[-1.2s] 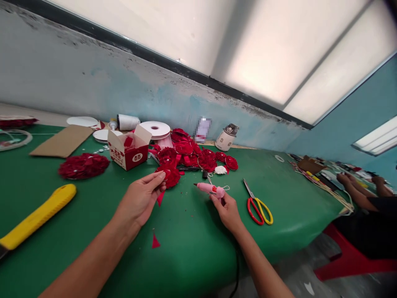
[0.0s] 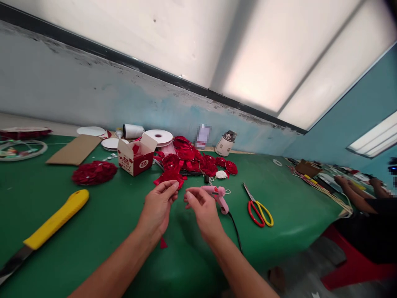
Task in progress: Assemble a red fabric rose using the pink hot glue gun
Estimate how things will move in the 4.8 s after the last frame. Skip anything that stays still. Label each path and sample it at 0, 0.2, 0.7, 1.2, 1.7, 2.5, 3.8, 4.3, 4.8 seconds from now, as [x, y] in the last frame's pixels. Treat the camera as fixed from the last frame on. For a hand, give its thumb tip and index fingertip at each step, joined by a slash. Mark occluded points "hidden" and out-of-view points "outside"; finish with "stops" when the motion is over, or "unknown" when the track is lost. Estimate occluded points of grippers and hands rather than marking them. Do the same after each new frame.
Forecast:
small red ribbon piece: [178, 185] [176, 186] [178, 184] [179, 186] [180, 188] [180, 189] [181, 192] stops
left hand: [181, 183]/[178, 182] [177, 181]/[175, 180] [177, 181]/[176, 181] [179, 182]/[178, 184] [181, 184]/[180, 187] [181, 186]/[181, 188] [183, 187]/[182, 191] stops
right hand: [190, 196]/[187, 194] [181, 186]/[178, 184] [181, 183]/[181, 182] [182, 185]/[182, 186] [182, 186]/[182, 186] [183, 186]/[182, 188] [184, 189]/[183, 190] stops

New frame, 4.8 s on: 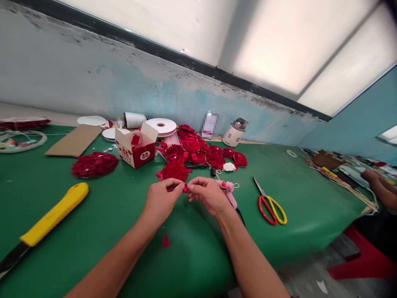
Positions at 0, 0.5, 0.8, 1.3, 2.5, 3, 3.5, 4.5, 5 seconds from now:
left hand: [185, 185]/[186, 187] [187, 186]/[188, 188] [189, 186]/[189, 187] [189, 188]/[190, 190] [191, 189]/[193, 193] [190, 194]/[189, 198] [185, 180]/[185, 179] [178, 179]/[186, 178] [192, 188]/[189, 193]
right hand: [188, 188]/[189, 188] [187, 188]/[188, 189] [189, 188]/[190, 189] [190, 191]/[192, 192] [191, 193]/[196, 189] [192, 197]/[191, 190] [192, 181]/[190, 180] [188, 185]/[190, 189] [190, 190]/[192, 193]

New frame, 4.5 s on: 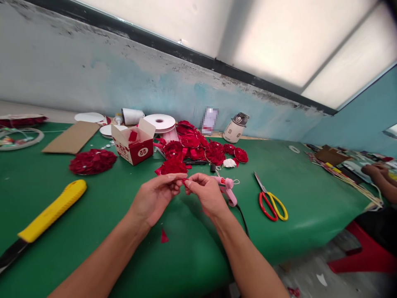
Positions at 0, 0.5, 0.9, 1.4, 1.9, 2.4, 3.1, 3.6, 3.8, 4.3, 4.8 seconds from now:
small red ribbon piece: [184, 181] [185, 186] [187, 188] [189, 188] [189, 189] [184, 184] [191, 185] [192, 185] [191, 184] [193, 182] [194, 188]
left hand: [175, 176]/[183, 174] [189, 184]/[186, 190] [190, 185]/[190, 183] [191, 187]/[190, 188] [191, 185]/[187, 191] [186, 182]/[182, 187] [195, 188]/[191, 185] [193, 186]/[191, 188] [193, 185]/[190, 187] [191, 184]/[190, 181] [195, 190]/[196, 196]
right hand: [185, 182]/[188, 185] [188, 187]/[189, 190] [189, 189]/[190, 191] [190, 189]/[190, 191] [191, 186]/[191, 189] [186, 182]/[186, 187] [192, 183]/[193, 188] [194, 184]/[194, 187] [193, 183]/[193, 187] [196, 181]/[196, 184] [195, 187]/[196, 190]

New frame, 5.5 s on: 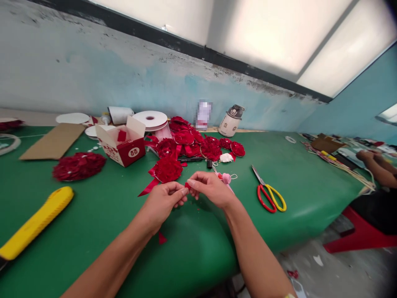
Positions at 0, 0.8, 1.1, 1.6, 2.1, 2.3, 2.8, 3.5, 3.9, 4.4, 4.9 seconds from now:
small red ribbon piece: [187, 187] [184, 184] [185, 184] [186, 185] [183, 183] [183, 183] [183, 188] [184, 176] [182, 181] [185, 177] [180, 185]
left hand: [193, 188]/[188, 198] [188, 186]/[186, 193] [187, 186]/[184, 193] [188, 186]/[188, 192] [186, 184]/[185, 188] [186, 184]/[184, 190] [185, 189]/[183, 194] [183, 179]/[181, 176] [181, 179]/[182, 178] [175, 175]/[178, 174] [183, 181]/[183, 175]
right hand: [189, 182]/[190, 188] [184, 181]/[187, 187] [193, 171]/[187, 184] [186, 181]/[189, 185] [185, 178]/[186, 185] [184, 180]/[186, 186] [183, 183]/[186, 189] [188, 177]/[189, 178] [189, 178]/[185, 181] [188, 180]/[187, 184] [182, 191]/[177, 184]

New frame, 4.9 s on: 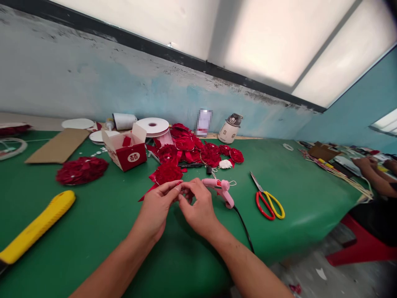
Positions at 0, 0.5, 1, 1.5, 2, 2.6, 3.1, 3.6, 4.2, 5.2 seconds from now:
pink hot glue gun: [220, 187] [220, 187] [220, 187] [220, 187] [211, 190] [199, 192] stops
small red ribbon piece: [181, 190] [183, 191] [182, 187] [179, 183] [176, 184] stops
left hand: [184, 186]/[184, 181] [186, 188]/[183, 184] [183, 187]/[181, 187] [181, 185]/[180, 182] [176, 184]/[176, 182] stops
right hand: [182, 197]/[178, 189] [185, 186]/[182, 188] [186, 186]/[183, 188] [231, 193]/[231, 182] [213, 196]/[208, 192] [200, 201]/[198, 199] stops

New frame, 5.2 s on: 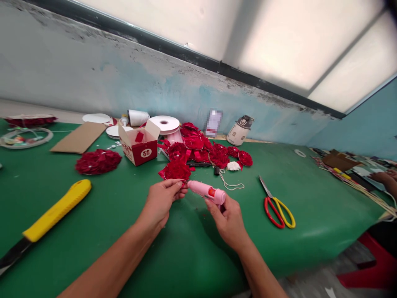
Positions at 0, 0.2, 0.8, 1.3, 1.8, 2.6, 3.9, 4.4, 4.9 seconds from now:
pink hot glue gun: [208, 192] [209, 192] [209, 192] [208, 192] [210, 192] [212, 190] [218, 189] [219, 183] [221, 189]
small red ribbon piece: [184, 182] [185, 182] [185, 183] [184, 183] [184, 182] [184, 183] [186, 182] [133, 151] [187, 181]
left hand: [184, 184]/[187, 182] [185, 183]/[186, 182] [185, 184]/[187, 182] [185, 183]/[186, 182] [185, 183]/[183, 181] [186, 182]/[183, 182] [188, 183]/[186, 182] [132, 151]/[126, 150] [188, 181]/[188, 179]
right hand: [209, 202]/[208, 199] [209, 202]/[208, 198] [209, 202]/[208, 198] [209, 202]/[208, 199] [210, 202]/[210, 201] [212, 200]/[211, 198] [220, 193]/[215, 193] [219, 186]/[218, 187] [241, 192]/[242, 184]

